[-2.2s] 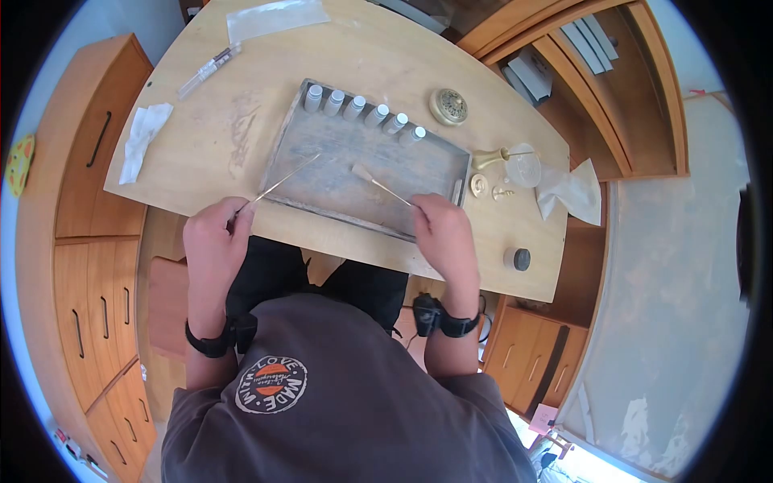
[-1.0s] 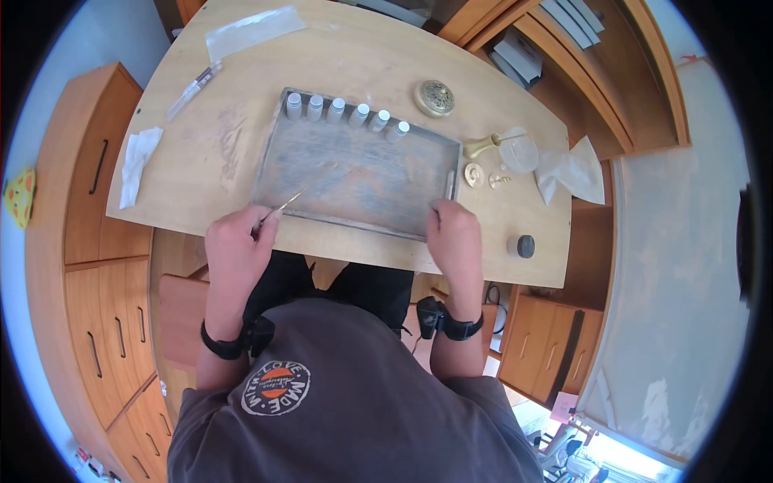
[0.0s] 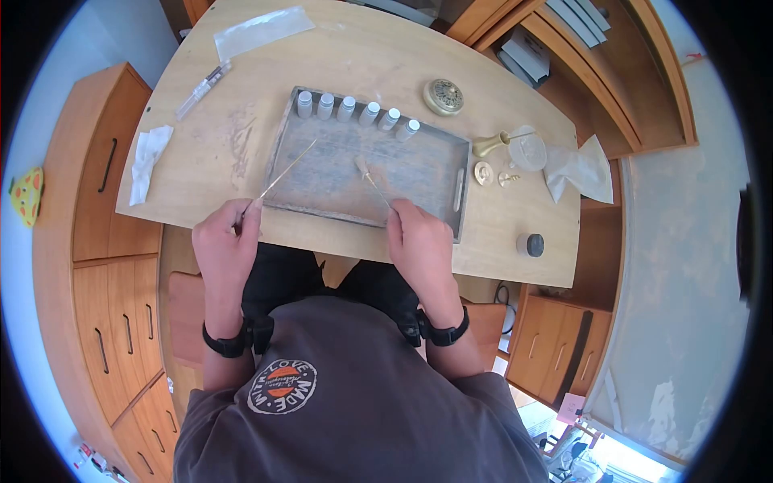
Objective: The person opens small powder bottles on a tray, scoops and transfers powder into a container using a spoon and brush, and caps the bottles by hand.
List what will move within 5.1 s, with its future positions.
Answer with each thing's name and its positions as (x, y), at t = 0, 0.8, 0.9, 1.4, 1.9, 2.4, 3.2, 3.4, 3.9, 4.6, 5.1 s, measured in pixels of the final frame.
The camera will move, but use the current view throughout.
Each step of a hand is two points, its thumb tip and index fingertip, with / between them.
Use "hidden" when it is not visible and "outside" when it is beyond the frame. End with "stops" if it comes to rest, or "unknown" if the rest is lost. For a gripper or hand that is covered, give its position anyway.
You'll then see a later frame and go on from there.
long brass spoon: (279, 178) (284, 176) (289, 176) (288, 177) (297, 175) stops
brass-handled brush: (380, 193) (445, 207) (443, 200) (448, 207) (448, 207) (448, 207) (448, 207) (448, 207) (448, 207) (448, 207) (460, 205)
small glass powder bottle: (407, 130) (407, 130) (407, 130) (407, 130) (410, 129) (368, 181) (364, 185) (354, 188) (362, 167) (354, 156) (358, 155)
small silver bottle cap: (414, 124) (414, 124) (414, 124) (414, 124) (416, 122) (403, 141) (375, 180) (421, 190) (503, 210) (488, 212) (488, 212)
left hand: (254, 201)/(250, 207) (257, 196)/(250, 199) (259, 194)/(252, 197) (261, 199)/(252, 194) (224, 212)/(212, 196) (367, 197)/(370, 172) (362, 194)/(368, 174) (359, 193)/(364, 173) (364, 178)/(359, 157) (354, 167)/(352, 147) (336, 165)/(329, 135)
right hand: (396, 216)/(397, 218) (448, 223)/(449, 218) (455, 224)/(457, 218) (455, 189)/(462, 181) (414, 130)/(423, 128) (373, 179)/(395, 182) (384, 186)/(391, 173) (393, 193)/(390, 176) (495, 212)/(502, 205) (457, 230)/(469, 220) (465, 235)/(471, 225)

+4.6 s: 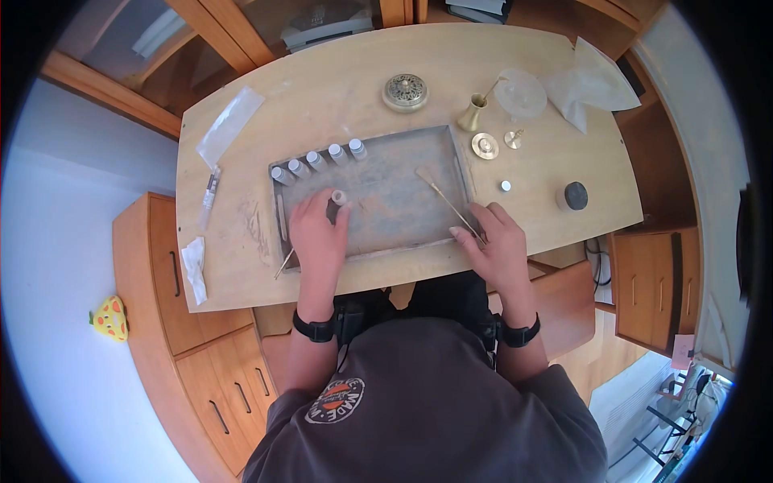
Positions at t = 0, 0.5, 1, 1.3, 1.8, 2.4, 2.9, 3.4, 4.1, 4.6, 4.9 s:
long brass spoon: (291, 252) (291, 252) (291, 252) (297, 240) (296, 238) (299, 253) (314, 239) (323, 237) stops
brass-handled brush: (451, 204) (459, 198) (431, 171) (415, 171) (403, 171) (403, 189) (419, 187) (418, 202) (411, 209) (425, 195) (425, 194)
left hand: (344, 210)/(333, 194) (323, 219)/(302, 199) (286, 252)/(269, 239) (291, 261)/(272, 261) (283, 261)/(274, 266) (281, 272)/(278, 270) (297, 259)/(293, 257) (308, 258)/(303, 254) (312, 255)/(307, 251) (306, 254)/(303, 251) (303, 254)/(298, 246)
right hand: (464, 227)/(473, 210) (476, 227)/(479, 213) (464, 176)/(464, 171) (443, 171)/(446, 165) (406, 168)/(408, 167) (412, 187)/(410, 188) (430, 183)/(428, 185) (427, 200)/(427, 201) (419, 209)/(419, 209) (439, 192)/(434, 196) (439, 192)/(434, 194)

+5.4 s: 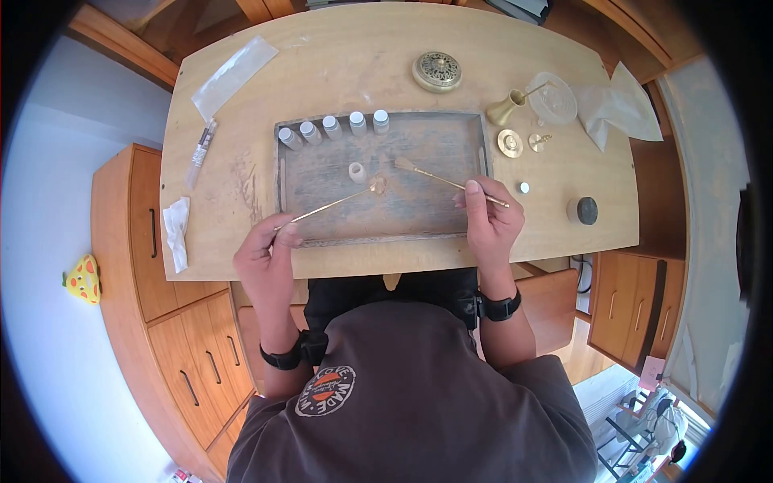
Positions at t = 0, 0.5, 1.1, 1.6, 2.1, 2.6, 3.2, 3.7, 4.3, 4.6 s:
long brass spoon: (325, 208) (296, 194) (302, 192) (304, 193) (304, 219) (319, 214) (329, 211) (330, 211) (330, 209) (322, 209)
brass-handled brush: (452, 184) (451, 184) hidden hidden (431, 180) (457, 181) (444, 196) (446, 196) (457, 185) (456, 184)
left hand: (289, 225)/(287, 216) (255, 220)/(252, 210) (262, 216)/(260, 205) (266, 215)/(266, 204) (271, 237)/(270, 229) (291, 229)/(288, 221) (308, 224)/(304, 217) (308, 224)/(305, 217) (299, 224)/(298, 216) (282, 228)/(281, 220)

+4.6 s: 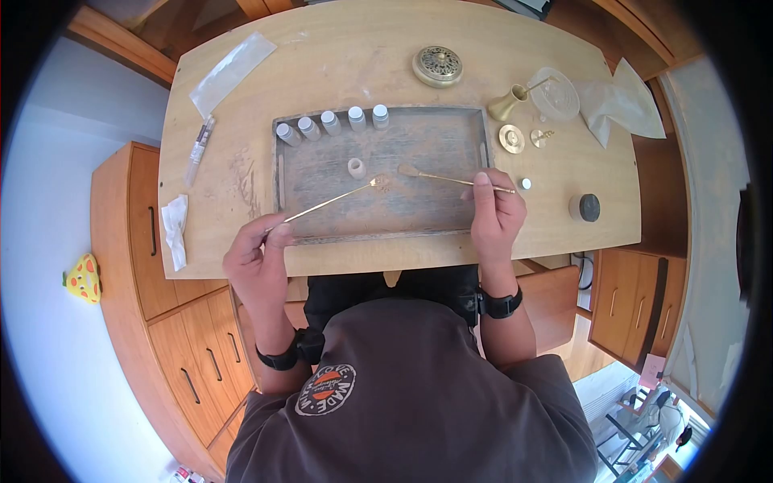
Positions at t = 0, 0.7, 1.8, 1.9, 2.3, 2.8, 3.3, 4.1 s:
long brass spoon: (320, 205) (298, 193) (305, 189) (305, 189) (294, 187) (282, 205) (278, 205) (304, 222)
left hand: (280, 226)/(279, 217) (257, 219)/(253, 210) (262, 221)/(259, 210) (262, 221)/(258, 210) (243, 226)/(235, 217) (241, 234)/(238, 227) (242, 234)/(238, 226) (269, 237)/(268, 231)
right hand: (481, 177)/(471, 181) (476, 176)/(468, 181) (473, 178)/(467, 181) (473, 177)/(466, 182) (478, 178)/(469, 182) (473, 176)/(465, 177) (465, 182)/(456, 187) (467, 177)/(459, 180)

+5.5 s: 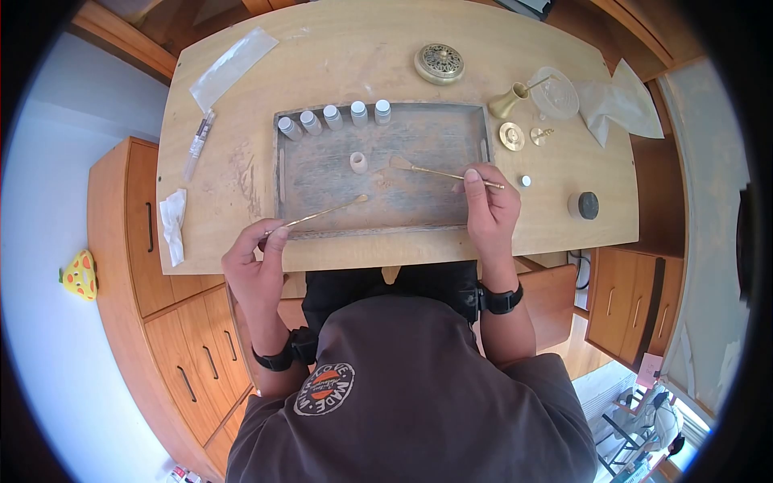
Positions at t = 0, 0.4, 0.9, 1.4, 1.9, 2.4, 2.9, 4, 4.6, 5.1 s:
long brass spoon: (314, 215) (315, 216) (320, 211) (328, 204) (324, 203) (316, 216) (326, 208) (335, 209) (335, 207) (326, 210)
brass-handled brush: hidden (447, 175) (447, 180) (443, 191) (443, 191) (460, 176) (440, 183) (449, 189) (450, 192) (454, 180)
left hand: (280, 230)/(276, 224) (279, 230)/(276, 223) (289, 224)/(282, 216) (298, 219)/(292, 212) (294, 220)/(289, 212) (290, 226)/(284, 220) (302, 220)/(296, 214) (308, 222)/(305, 216) (311, 218)/(308, 212) (300, 224)/(297, 218)

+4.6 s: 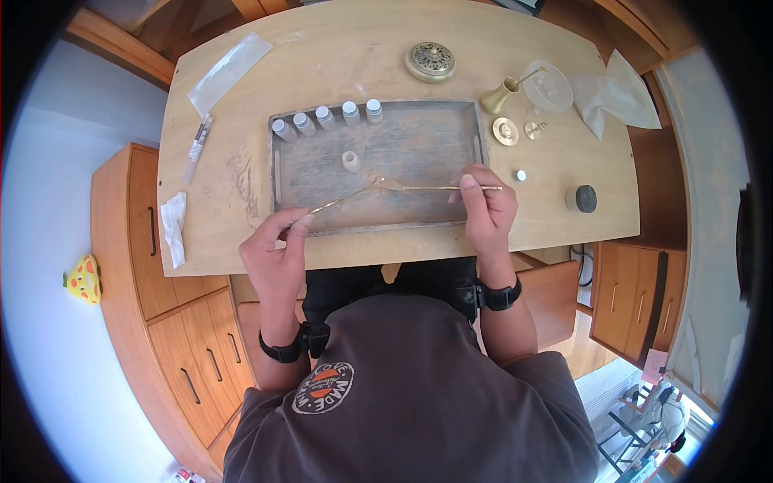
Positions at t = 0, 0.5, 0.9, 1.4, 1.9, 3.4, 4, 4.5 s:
long brass spoon: (329, 205) (320, 209) (324, 207) (322, 203) (313, 195) (296, 179) (294, 183) (290, 208)
left hand: (304, 217)/(302, 211) (294, 223)/(292, 217) (301, 222)/(296, 216) (291, 222)/(287, 215) (271, 220)/(266, 213) (262, 204)/(260, 198) (260, 209)/(258, 200) (260, 230)/(256, 220)

